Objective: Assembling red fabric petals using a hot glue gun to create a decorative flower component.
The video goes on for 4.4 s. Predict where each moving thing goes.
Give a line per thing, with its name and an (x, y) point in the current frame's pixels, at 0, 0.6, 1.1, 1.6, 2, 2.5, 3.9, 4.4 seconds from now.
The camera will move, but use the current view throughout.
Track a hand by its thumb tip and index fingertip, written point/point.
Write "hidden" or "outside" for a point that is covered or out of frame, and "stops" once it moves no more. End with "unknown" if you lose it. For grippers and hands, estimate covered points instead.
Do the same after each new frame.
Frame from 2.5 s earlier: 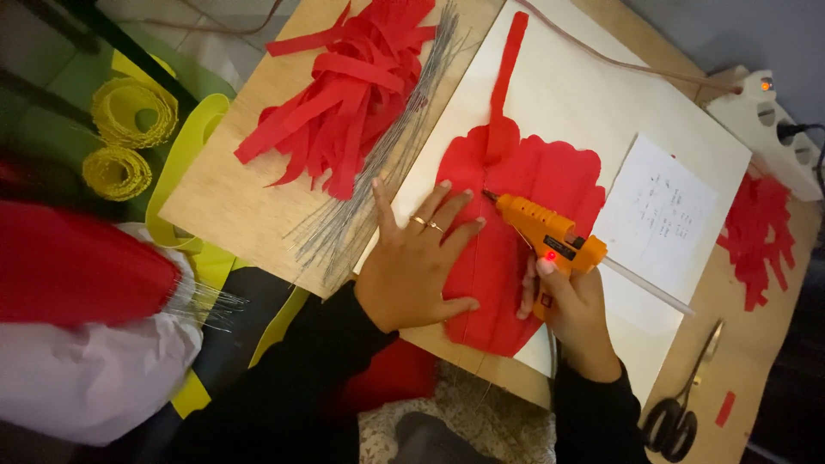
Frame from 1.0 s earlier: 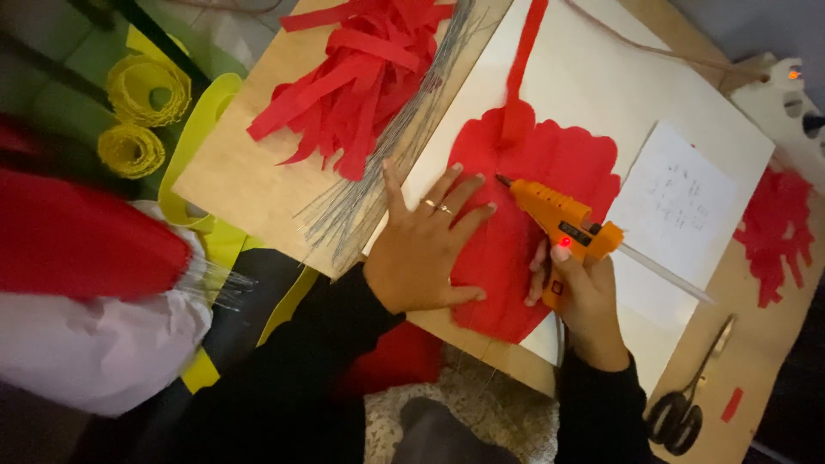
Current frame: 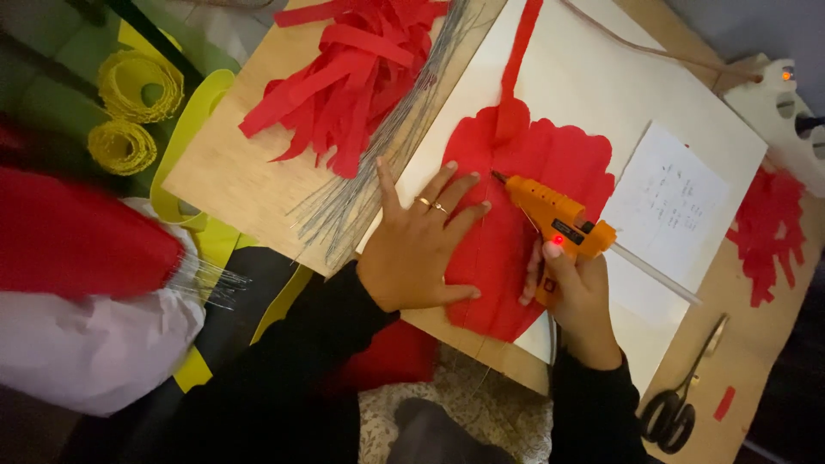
orange hot glue gun: (559, 219) (559, 220) (716, 237) (693, 248) (699, 253) stops
narrow red fabric strip: (513, 66) (513, 66) (513, 66) (513, 66) (513, 66) (509, 179) (497, 215) (495, 213)
left hand: (480, 295)/(488, 204) (481, 295)/(488, 202) (482, 294)/(486, 204) (482, 295)/(487, 201) (478, 293)/(484, 208) (481, 297)/(486, 207) (468, 289)/(483, 208) (462, 287)/(483, 215)
right hand: (545, 242)/(538, 258) (544, 245)/(537, 257) (737, 253)/(696, 226) (703, 222)/(744, 277) (497, 124)/(499, 133) (487, 194)/(501, 197) (530, 174)/(500, 147) (519, 179)/(499, 148)

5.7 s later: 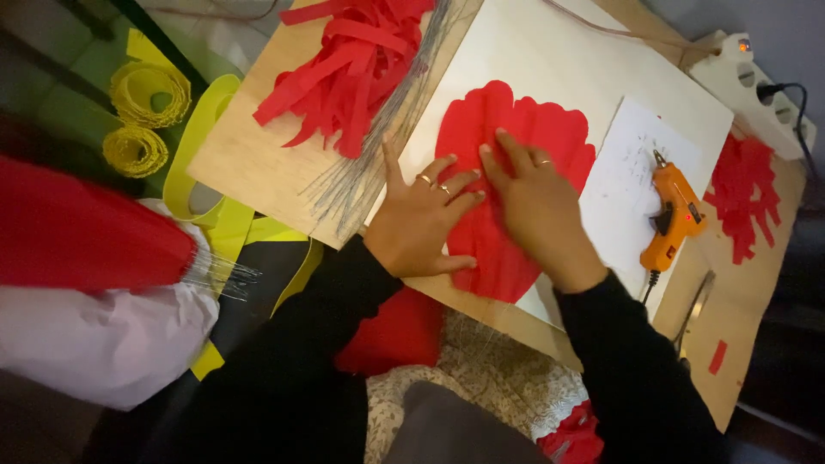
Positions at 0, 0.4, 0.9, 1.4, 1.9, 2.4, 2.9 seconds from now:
narrow red fabric strip: (487, 193) (487, 193) (487, 193) (487, 193) (487, 193) (489, 192) (492, 111)
left hand: (471, 261)/(476, 196) (471, 259)/(476, 202) (474, 260)/(477, 203) (471, 261)/(476, 203) (482, 266)/(494, 150) (475, 268)/(490, 152) (472, 270)/(488, 156)
right hand: (500, 200)/(487, 157) (502, 206)/(483, 159) (496, 170)/(476, 128) (496, 205)/(481, 162) (479, 255)/(499, 251) (485, 262)/(490, 259) (515, 58)/(501, 61)

